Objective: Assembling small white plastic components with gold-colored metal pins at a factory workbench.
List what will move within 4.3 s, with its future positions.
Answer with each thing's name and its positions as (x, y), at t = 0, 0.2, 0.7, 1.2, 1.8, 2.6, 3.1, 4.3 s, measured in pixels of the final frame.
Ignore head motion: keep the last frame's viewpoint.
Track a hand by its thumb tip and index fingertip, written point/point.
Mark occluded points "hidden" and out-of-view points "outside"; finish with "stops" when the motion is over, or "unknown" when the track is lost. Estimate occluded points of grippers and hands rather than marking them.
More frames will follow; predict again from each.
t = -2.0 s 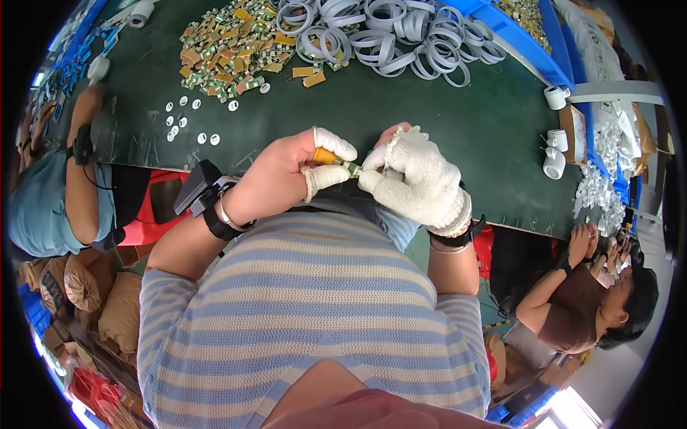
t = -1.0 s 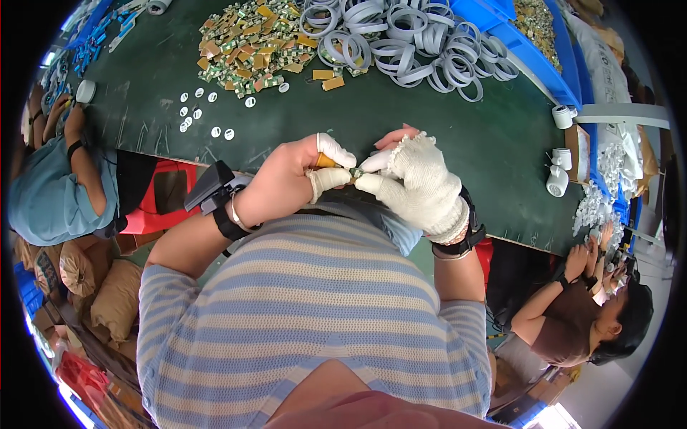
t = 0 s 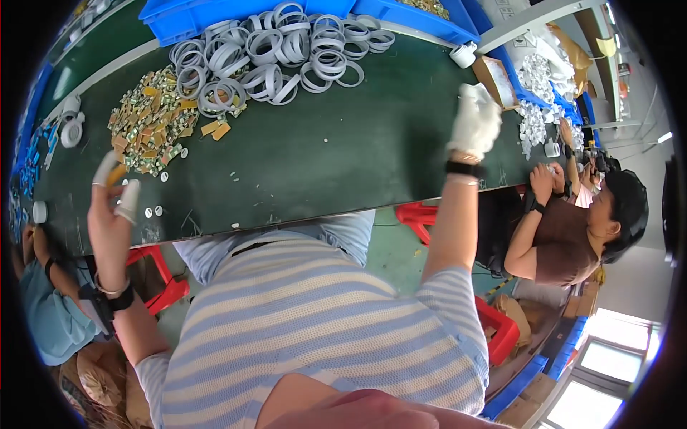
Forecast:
white plastic housing: (468, 112) (470, 111) (239, 189) (209, 196) (240, 221) (223, 195) (204, 188) (201, 180)
gray plastic ring: hidden hidden hidden (302, 133) (297, 216) (242, 167) (272, 141) (249, 188)
left hand: (131, 187)/(113, 155) (192, 193)/(183, 157) (230, 195)/(256, 172) (235, 224)/(218, 163) (245, 236)/(274, 200) (241, 216)/(250, 168) (246, 203)/(220, 138) (258, 220)/(218, 140)
right hand: (467, 85)/(476, 92) (471, 104)/(475, 109) (290, 136)/(299, 96) (324, 156)/(311, 145) (299, 190)/(298, 194) (269, 194)/(260, 163) (285, 172)/(280, 162) (271, 197)/(269, 175)

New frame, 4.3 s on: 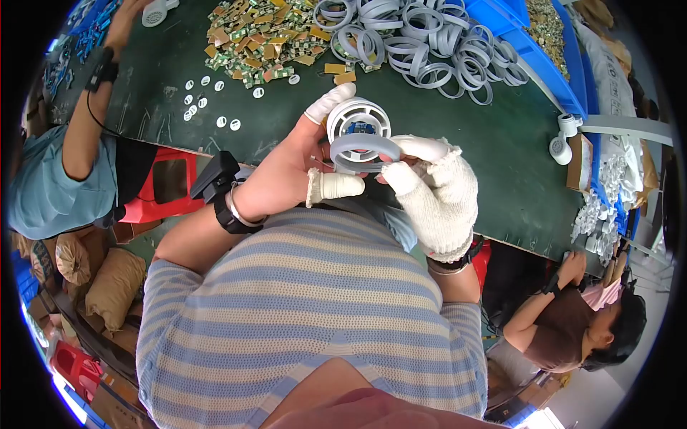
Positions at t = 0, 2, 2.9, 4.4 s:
white plastic housing: (357, 125) (389, 195) (381, 193) (375, 161)
left hand: (358, 189)/(348, 86) (360, 174)/(371, 152) (356, 179)/(360, 161) (349, 180)/(354, 167)
right hand: (386, 174)/(392, 150) (387, 175)/(391, 168) (388, 174)/(390, 170) (370, 177)/(376, 169)

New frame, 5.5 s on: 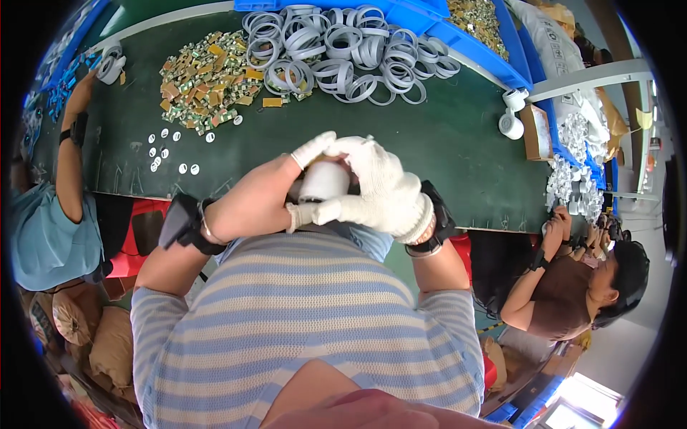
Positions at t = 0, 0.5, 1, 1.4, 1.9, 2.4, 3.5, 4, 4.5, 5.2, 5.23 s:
white plastic housing: (324, 181) (277, 176) (296, 147) (299, 156) (298, 167) (329, 164) (326, 184) (338, 187) (335, 186) (310, 178) (310, 178)
gray plastic ring: (380, 91) (365, 113) (316, 179) (312, 183) (311, 179) hidden hidden hidden hidden hidden hidden
small green and gold circuit board: hidden hidden hidden hidden hidden hidden (311, 170) (313, 191) (316, 200) (313, 193) (313, 193)
left hand: (323, 215)/(331, 141) (288, 206)/(288, 149) (285, 171)/(298, 121) (307, 210)/(296, 125) (309, 210)/(302, 137) (320, 198)/(319, 140) (295, 166)/(300, 153) (305, 194)/(308, 182) (308, 205)/(314, 192) (300, 203)/(304, 189) (299, 202)/(304, 188)
right hand: (317, 210)/(330, 153) (369, 144)/(364, 134) (338, 195)/(336, 173) (334, 194)/(329, 173) (325, 178)/(325, 151) (328, 147)/(331, 147) (324, 181)/(328, 178) (328, 200)/(330, 192) (327, 210)/(333, 199) (320, 200)/(322, 192) (320, 200)/(322, 192)

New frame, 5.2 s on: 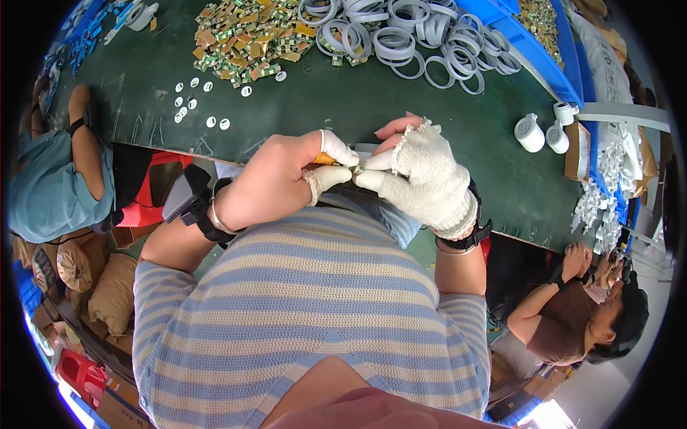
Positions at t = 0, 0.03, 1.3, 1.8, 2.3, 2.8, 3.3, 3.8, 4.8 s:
white plastic housing: (368, 157) (368, 157) (365, 151) (333, 144) (138, 15) stops
white plastic housing: (529, 134) (529, 134) (529, 134) (529, 134) (529, 126) (355, 122) (324, 156) (339, 175) (351, 119)
gray plastic ring: (439, 72) (439, 72) (439, 72) (439, 72) (439, 72) (440, 71) (382, 153) (381, 164) (362, 147)
left hand: (341, 178)/(347, 164) (340, 177)/(347, 162) (344, 168)/(351, 156) (285, 137)/(286, 117) (253, 91)/(250, 50) (339, 138)/(338, 72) (319, 187)/(358, 132) (327, 191)/(364, 157) (345, 180)/(345, 89)
right hand: (364, 179)/(368, 171) (364, 180)/(368, 171) (367, 171)/(367, 159) (368, 163)/(380, 126) (520, 123)/(539, 129) (428, 87)/(437, 73) (401, 174)/(397, 171) (402, 141)/(389, 126) (389, 168)/(384, 143)

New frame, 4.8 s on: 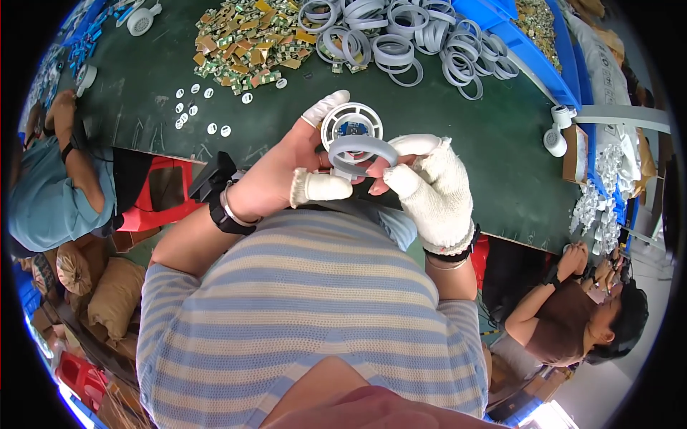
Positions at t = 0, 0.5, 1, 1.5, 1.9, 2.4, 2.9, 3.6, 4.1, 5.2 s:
white plastic housing: (351, 130) (352, 133) (367, 176) (424, 151) (423, 145) (433, 141) (390, 181) (367, 174) (381, 174) (358, 164)
gray plastic ring: (362, 156) (357, 159) (368, 161) (425, 146) (426, 138) (429, 136) hidden hidden hidden hidden
small green and gold circuit board: hidden hidden hidden hidden hidden hidden (356, 127) (355, 158) (357, 169) hidden
left hand: (346, 188)/(344, 97) (350, 196)/(344, 99) (362, 205)/(385, 147) (254, 70)/(250, 48) (286, 85)/(297, 64) (337, 131)/(345, 122) (356, 121)/(357, 110) (338, 159)/(342, 143) (345, 176)/(354, 160) (341, 184)/(349, 169)
right hand: (389, 176)/(383, 151) (384, 178)/(380, 153) (353, 168)/(371, 128) (420, 115)/(431, 117) (437, 135)/(443, 123) (396, 164)/(402, 153) (399, 159)/(395, 152) (373, 175)/(375, 167) (374, 180)/(376, 170) (360, 188)/(365, 175)

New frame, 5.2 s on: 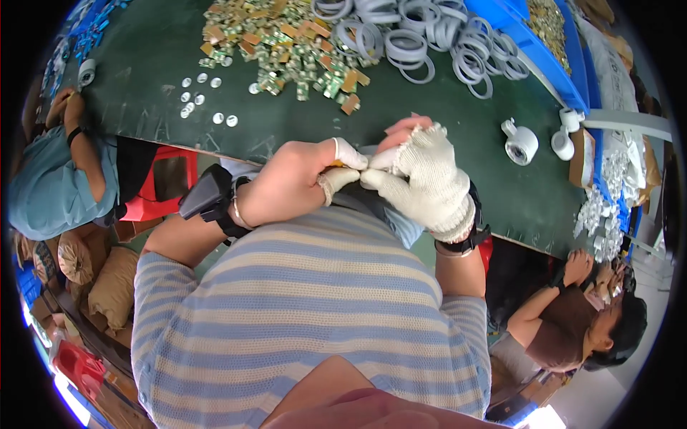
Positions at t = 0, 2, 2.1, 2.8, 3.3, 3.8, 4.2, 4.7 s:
white plastic housing: (371, 158) outside outside outside outside outside outside hidden
white plastic housing: (521, 144) (342, 130) (340, 132) (351, 108) (364, 119) (363, 123) (362, 126) (374, 174)
gray plastic ring: hidden (387, 166) (387, 168) (384, 155) (367, 148) (364, 148) (363, 143) (374, 168)
left hand: (351, 178)/(360, 164) (340, 152)/(346, 88) (340, 162)/(348, 89) (333, 119)/(355, 85) (358, 188)/(348, 81) (357, 190)/(347, 84) (360, 180)/(355, 90) (361, 204)/(394, 160)
right hand: (370, 184)/(376, 170) (395, 196)/(402, 189) (397, 198)/(403, 191) (400, 182)/(400, 159) (386, 172)/(397, 149) (384, 172)/(395, 152) (379, 170)/(395, 142) (349, 185)/(371, 138)

